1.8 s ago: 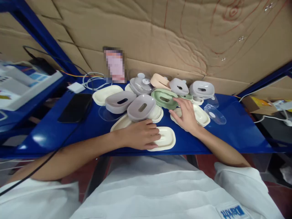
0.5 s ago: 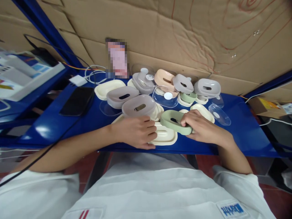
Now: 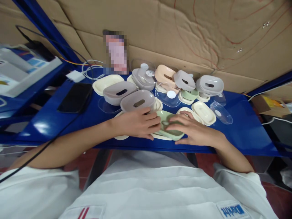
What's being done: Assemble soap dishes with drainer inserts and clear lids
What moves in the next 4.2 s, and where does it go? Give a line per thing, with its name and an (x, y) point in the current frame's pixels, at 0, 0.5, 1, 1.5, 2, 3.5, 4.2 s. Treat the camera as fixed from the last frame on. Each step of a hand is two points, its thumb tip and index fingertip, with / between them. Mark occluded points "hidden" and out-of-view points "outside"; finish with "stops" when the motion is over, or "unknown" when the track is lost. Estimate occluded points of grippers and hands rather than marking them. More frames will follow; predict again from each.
green drainer insert: (168, 125) (163, 127) (164, 127) (169, 133) (170, 136) (181, 115) (238, 104)
clear lid with sticker: (168, 97) (168, 97) (169, 100) (173, 109) (177, 124) (183, 111) (239, 102)
left hand: (154, 136)/(156, 128) (158, 140)/(154, 133) (158, 137)/(161, 133) (159, 141)/(169, 134) (159, 139)/(169, 136) (159, 127)/(164, 120) (148, 108)/(145, 108)
right hand: (175, 141)/(164, 130) (169, 142)/(156, 136) (177, 108)/(175, 109) (187, 101)/(184, 104) (190, 115)/(188, 118) (181, 129)/(178, 102) (229, 101)/(245, 101)

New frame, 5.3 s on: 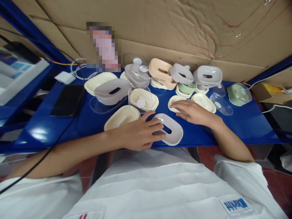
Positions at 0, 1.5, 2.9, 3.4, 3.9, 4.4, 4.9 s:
grey drainer insert: (167, 129) (166, 119) (168, 119) (165, 118) stops
cream soap dish base: (179, 105) (168, 129) hidden hidden hidden hidden hidden
clear lid with sticker: (141, 100) (141, 100) (168, 114) (164, 113) stops
left hand: (154, 140)/(165, 136) (156, 128)/(159, 127) (160, 127)/(164, 118) (155, 123)/(158, 120) (154, 121)/(158, 121) (154, 122)/(159, 121) (153, 120)/(157, 119)
right hand: (176, 114)/(169, 109) (177, 129)/(166, 109) (179, 129)/(168, 109) (172, 127)/(161, 111) (170, 126)/(160, 111) (170, 125)/(160, 110) (170, 125)/(161, 107)

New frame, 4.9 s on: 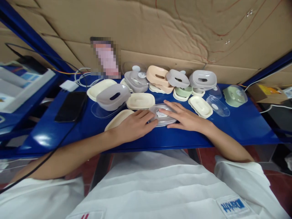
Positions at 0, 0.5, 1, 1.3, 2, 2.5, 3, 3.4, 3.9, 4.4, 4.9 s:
grey drainer insert: (162, 118) (163, 118) (269, 115) (253, 125) (252, 126) (252, 124) (247, 121) stops
clear lid with sticker: (162, 114) (163, 113) (273, 114) (254, 122) (253, 124) (254, 122) (249, 119) stops
cream soap dish base: (120, 121) (120, 121) (124, 123) (150, 124) (156, 118) (158, 116) (158, 115) (159, 117) (158, 117) (157, 125) (160, 129)
grey drainer insert: (113, 97) (113, 97) (113, 97) (113, 97) (113, 97) (113, 97) (113, 97) (111, 96) (121, 94) (149, 108) (156, 116)
cream soap dish base: (200, 106) (200, 106) (200, 106) (200, 106) (193, 107) (186, 113) stops
left hand: (151, 123)/(155, 122) (152, 123)/(153, 122) (143, 128)/(140, 129) (151, 138)/(154, 140) (152, 129)/(159, 130) (152, 128)/(162, 128) (137, 109)/(143, 104) (129, 101)/(135, 96) (130, 100)/(137, 95) (150, 117)/(156, 117) (157, 134)/(163, 128)
right hand: (168, 127)/(159, 110) (168, 126)/(159, 110) (252, 119)/(286, 115) (240, 127)/(264, 124) (193, 113)/(192, 109) (243, 125)/(260, 123) (177, 130)/(171, 120) (165, 127)/(161, 123) (163, 128)/(160, 125) (163, 133)/(160, 130) (169, 125)/(162, 121)

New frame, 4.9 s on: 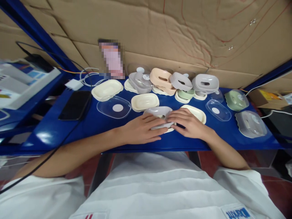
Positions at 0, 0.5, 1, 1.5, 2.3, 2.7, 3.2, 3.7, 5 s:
grey drainer insert: (159, 117) (162, 119) (163, 120) (164, 120) (161, 118) (161, 118) (164, 122) (221, 111) (226, 117)
clear lid with sticker: (219, 110) (219, 110) (215, 108) (173, 114) (161, 114) (161, 114) (164, 118) (223, 109) (228, 113)
cream soap dish base: (194, 114) (194, 114) (194, 114) (194, 114) (194, 114) (194, 114) (194, 114) (194, 114) (163, 122)
grey drainer insert: (205, 83) (205, 83) (205, 83) (205, 83) (205, 83) (205, 83) (205, 83) (205, 83) (175, 115)
left hand: (160, 136)/(166, 129) (157, 130)/(163, 131) (158, 129)/(157, 125) (159, 126)/(164, 116) (157, 126)/(156, 114) (157, 127)/(156, 115) (158, 127)/(157, 119) (160, 128)/(165, 123) (159, 125)/(167, 112)
right hand: (172, 126)/(165, 122) (169, 131)/(163, 125) (209, 109)/(207, 99) (186, 115)/(185, 102) (172, 124)/(163, 114) (170, 125)/(162, 115) (170, 130)/(165, 111) (218, 117)/(230, 107) (182, 118)/(176, 116)

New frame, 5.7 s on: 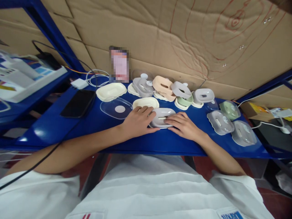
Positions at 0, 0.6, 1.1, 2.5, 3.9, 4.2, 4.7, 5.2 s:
clear lid with sticker: (116, 108) (116, 108) (120, 105) (165, 117) stops
left hand: (158, 128)/(154, 115) (155, 130)/(155, 119) (134, 112)/(134, 110) (161, 131)/(165, 117) (158, 125)/(162, 120) (158, 125)/(162, 115) stops
right hand: (169, 129)/(165, 123) (166, 131)/(161, 124) (167, 130)/(161, 123) (168, 132)/(165, 112) (172, 127)/(169, 108) (171, 125)/(169, 109) (169, 129)/(168, 109) (169, 129)/(166, 111)

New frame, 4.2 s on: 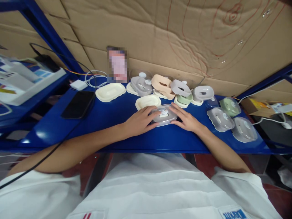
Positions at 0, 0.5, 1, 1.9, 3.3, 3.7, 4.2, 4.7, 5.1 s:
grey drainer insert: (164, 118) (163, 118) (163, 119) (163, 119) (181, 114) (212, 109) (238, 104) stops
clear lid with sticker: (164, 114) (163, 114) (163, 114) (163, 114) (182, 111) (213, 106) (239, 101) stops
cream soap dish base: (148, 102) (148, 102) (148, 102) (148, 102) (150, 105) (150, 106) (151, 106) (157, 111) (160, 116)
left hand: (158, 124)/(161, 113) (158, 125)/(161, 114) (158, 124)/(160, 115) (157, 126)/(162, 118) (150, 117)/(149, 113) (150, 118)/(150, 114) (150, 118)/(149, 114) (152, 121)/(153, 119) (155, 125)/(156, 124)
right hand: (171, 123)/(169, 107) (169, 127)/(167, 108) (169, 127)/(166, 109) (171, 125)/(167, 110) (183, 125)/(181, 106) unknown

